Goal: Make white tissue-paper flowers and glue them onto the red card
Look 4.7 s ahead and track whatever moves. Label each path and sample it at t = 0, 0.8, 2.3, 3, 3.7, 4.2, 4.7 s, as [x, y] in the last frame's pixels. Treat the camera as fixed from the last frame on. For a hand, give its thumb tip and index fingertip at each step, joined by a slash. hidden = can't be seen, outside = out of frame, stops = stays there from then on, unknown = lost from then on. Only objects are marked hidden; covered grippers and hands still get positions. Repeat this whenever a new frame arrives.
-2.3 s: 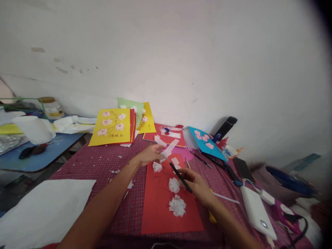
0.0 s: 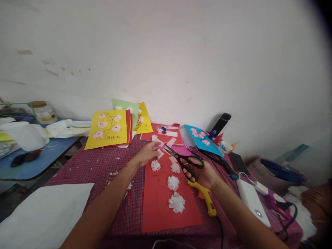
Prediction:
black scissors: [179, 158] [196, 166] [205, 162] stops
short white tissue paper strip: [160, 151] [159, 151] [159, 154] [160, 155] [155, 150] [150, 151] [151, 154]
small white tissue square: [173, 160] [173, 160] [181, 151] [191, 155] [162, 154] [159, 157] [159, 157]
small white tissue square: hidden [185, 154] hidden [192, 157] [161, 151] [158, 155] [158, 155]
left hand: [163, 153]/[162, 144] [161, 152]/[160, 145] [161, 155]/[162, 148] [162, 154]/[162, 149] [153, 153]/[157, 146] [150, 152]/[152, 151] [148, 152]/[150, 152]
right hand: [190, 159]/[182, 162] [200, 171]/[198, 165] [180, 153]/[181, 150] [190, 155]/[191, 153] [160, 153]/[161, 151] [165, 146]/[166, 143] [158, 141]/[160, 138]

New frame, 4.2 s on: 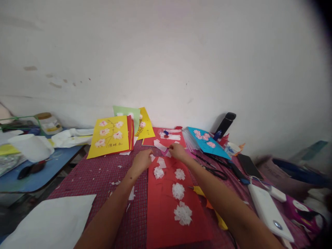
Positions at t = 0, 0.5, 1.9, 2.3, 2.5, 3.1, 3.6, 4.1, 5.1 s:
black scissors: [211, 169] [211, 169] [211, 175] [210, 172] [208, 170] [215, 164] [184, 180] [173, 173] [171, 171]
white tissue paper strip: [160, 145] [159, 144] [165, 153] [169, 155] [167, 155] [162, 151] stops
left hand: [152, 158]/[154, 157] [150, 159]/[153, 159] [162, 154]/[160, 156] [165, 156]/[161, 159] [165, 156]/[162, 158] [162, 153]/[158, 154] [160, 149]/[156, 150] [162, 151]/[159, 152] [162, 152]/[160, 151]
right hand: [167, 151]/[169, 147] [161, 146]/[162, 143] [207, 171]/[205, 174] [216, 179]/[208, 170] [217, 181]/[209, 169] [216, 170]/[213, 172] [183, 187]/[181, 182] [170, 175]/[167, 168] [168, 172]/[166, 169]

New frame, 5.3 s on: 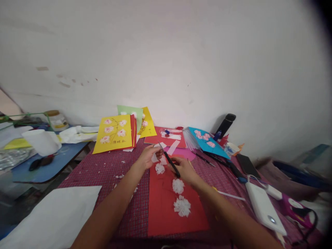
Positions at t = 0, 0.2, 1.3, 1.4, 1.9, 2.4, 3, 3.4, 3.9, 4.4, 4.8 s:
black scissors: [170, 162] [167, 158] [176, 146] [175, 146] [180, 145] [177, 150] [180, 151] [183, 169] [182, 171] stops
white tissue paper strip: [160, 146] [153, 146] [162, 149] [165, 152] [168, 155] [168, 155] [163, 152] [161, 150] [163, 151] [165, 153] [165, 154]
left hand: [163, 148]/[160, 148] [157, 148]/[154, 148] [167, 151]/[163, 152] [170, 154]/[166, 155] [171, 158]/[167, 157] [172, 159]/[168, 158] [164, 150]/[162, 153] [164, 149]/[163, 149] [164, 148]/[164, 149] [167, 150]/[165, 150] [168, 151]/[166, 152]
right hand: [167, 165]/[166, 163] [165, 161]/[167, 163] [173, 153]/[174, 146] [172, 152]/[174, 145] [176, 151]/[179, 143] [174, 155]/[177, 146] [181, 156]/[180, 154] [186, 175]/[184, 172] [184, 176]/[180, 173] [181, 175]/[175, 172] [181, 175]/[176, 172]

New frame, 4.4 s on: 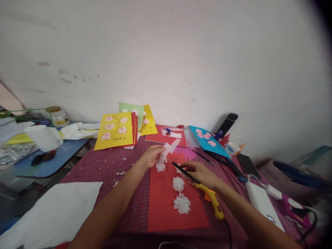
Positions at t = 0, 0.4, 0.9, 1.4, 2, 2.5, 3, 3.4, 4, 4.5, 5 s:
black scissors: [182, 170] [182, 170] [183, 168] [185, 169] [186, 169] [186, 169] [185, 167] [182, 164] [178, 161] [182, 161] [182, 166]
white tissue paper strip: [165, 151] [166, 152] [165, 155] [167, 158] [169, 159] [167, 160] [167, 157] [166, 153] [162, 150] [160, 152] [160, 152]
left hand: [168, 149]/[166, 148] [169, 150]/[167, 150] [169, 149]/[168, 151] [170, 149]/[168, 153] [170, 161]/[171, 156] [168, 162]/[172, 156] [166, 160]/[169, 154] [164, 159]/[167, 150] [161, 156]/[162, 146] [162, 150]/[159, 149] [163, 149]/[159, 149]
right hand: [182, 173]/[176, 170] [182, 173]/[177, 170] [184, 173]/[179, 170] [185, 172]/[180, 170] [187, 174]/[182, 172] [188, 174]/[182, 171] [186, 172]/[180, 169] [181, 168]/[176, 166] [177, 164]/[177, 165] [183, 165]/[183, 167] [183, 170]/[179, 168]

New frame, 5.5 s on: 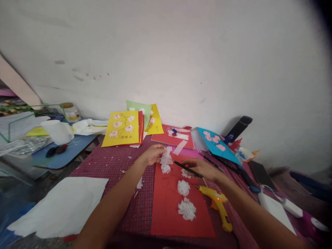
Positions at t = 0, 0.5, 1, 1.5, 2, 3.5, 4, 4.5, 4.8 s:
black scissors: [184, 167] [183, 166] [183, 167] [183, 167] [183, 166] hidden [215, 174] stops
yellow hot glue gun: [216, 197] [216, 197] [216, 197] [216, 197] [216, 197] [216, 197] [218, 199] [232, 199] [251, 195]
white tissue paper strip: [167, 151] [167, 152] [167, 152] [167, 151] [164, 148] [168, 150] [174, 152] [157, 170] [156, 176]
left hand: [169, 150]/[165, 151] [170, 151]/[165, 151] [169, 151]/[166, 152] [170, 151]/[165, 152] [166, 146]/[161, 147] [169, 148]/[166, 149] [174, 150]/[172, 151] [160, 169]/[157, 169] [160, 174]/[157, 174]

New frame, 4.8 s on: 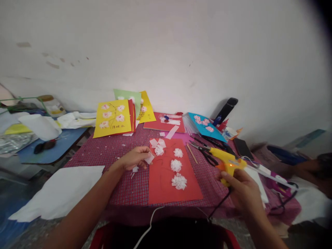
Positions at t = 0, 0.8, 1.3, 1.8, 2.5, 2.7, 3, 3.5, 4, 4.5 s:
yellow hot glue gun: [230, 161] [177, 165] [168, 160] [167, 161] [165, 162] [165, 161] [166, 159] [170, 160] [167, 163] [166, 161]
right hand: [221, 172]/[225, 172] [176, 174]/[175, 174] [170, 169]/[168, 171] [169, 169]/[172, 172] [168, 170]/[172, 174] [167, 169]/[173, 173] [169, 167]/[173, 171] [172, 169]/[176, 173] [169, 172]/[172, 176] [168, 170]/[173, 174]

